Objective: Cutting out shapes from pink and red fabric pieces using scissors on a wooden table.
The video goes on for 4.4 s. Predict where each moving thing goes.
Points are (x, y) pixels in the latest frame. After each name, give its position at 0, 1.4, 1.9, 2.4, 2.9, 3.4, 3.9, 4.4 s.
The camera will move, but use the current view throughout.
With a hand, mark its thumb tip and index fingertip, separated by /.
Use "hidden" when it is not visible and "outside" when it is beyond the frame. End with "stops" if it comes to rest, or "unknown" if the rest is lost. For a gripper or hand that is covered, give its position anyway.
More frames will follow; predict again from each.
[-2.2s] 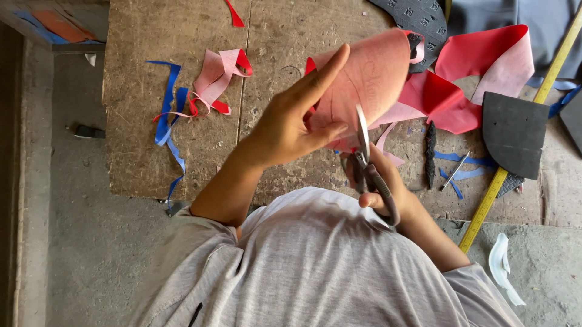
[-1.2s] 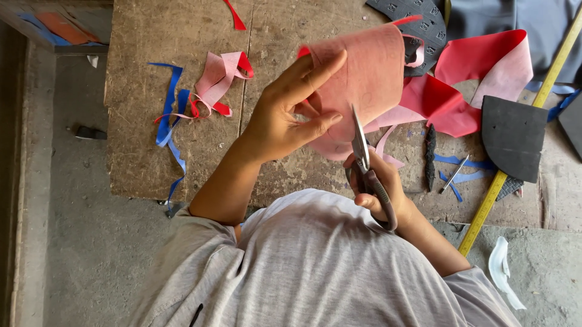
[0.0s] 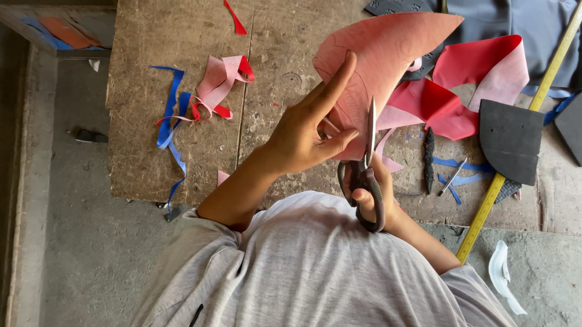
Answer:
large metal scissors with dark handles: (366, 167) (367, 168) (371, 165) (369, 160) (368, 166) (369, 162) (373, 160) (383, 158)
pink and red fabric piece with pen markings: (371, 68) (373, 110) (378, 92) (361, 90) (361, 94) (366, 90) (370, 93) (379, 106)
left hand: (353, 133)/(348, 64) (335, 143)/(364, 73) (362, 120)/(363, 89) (362, 115)/(354, 79) (343, 128)/(359, 79) (357, 125)/(358, 83) (363, 127)/(359, 82) (364, 138)/(380, 99)
right hand: (358, 196)/(346, 163) (359, 203)/(351, 164) (363, 201)/(350, 150) (361, 189)/(347, 150) (360, 213)/(350, 159) (361, 203)/(342, 150) (365, 199)/(351, 147) (368, 197)/(366, 137)

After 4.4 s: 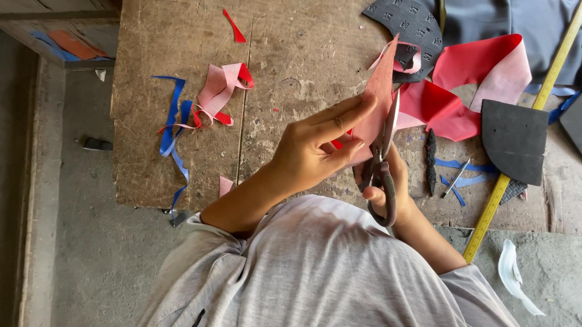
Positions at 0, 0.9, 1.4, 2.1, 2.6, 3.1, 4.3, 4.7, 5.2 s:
large metal scissors with dark handles: (381, 161) (394, 146) (395, 145) (341, 162) (350, 158) (353, 166) stops
pink and red fabric piece with pen markings: (373, 109) (364, 137) (318, 123) (296, 88) (316, 102) (323, 107) (328, 106) (329, 108) (332, 109)
left hand: (359, 141)/(373, 103) (352, 159)/(372, 124) (330, 132)/(330, 69) (306, 96)/(281, 62) (327, 113)/(311, 79) (337, 121)/(322, 81) (330, 151)/(334, 69) (339, 130)/(331, 68) (336, 133)/(335, 69)
right hand: (366, 200)/(364, 139) (383, 174)/(372, 145) (373, 160)/(373, 139) (325, 178)/(324, 156) (336, 179)/(332, 154) (340, 182)/(338, 163) (347, 193)/(341, 166) (338, 178)/(338, 161) (347, 192)/(342, 161)

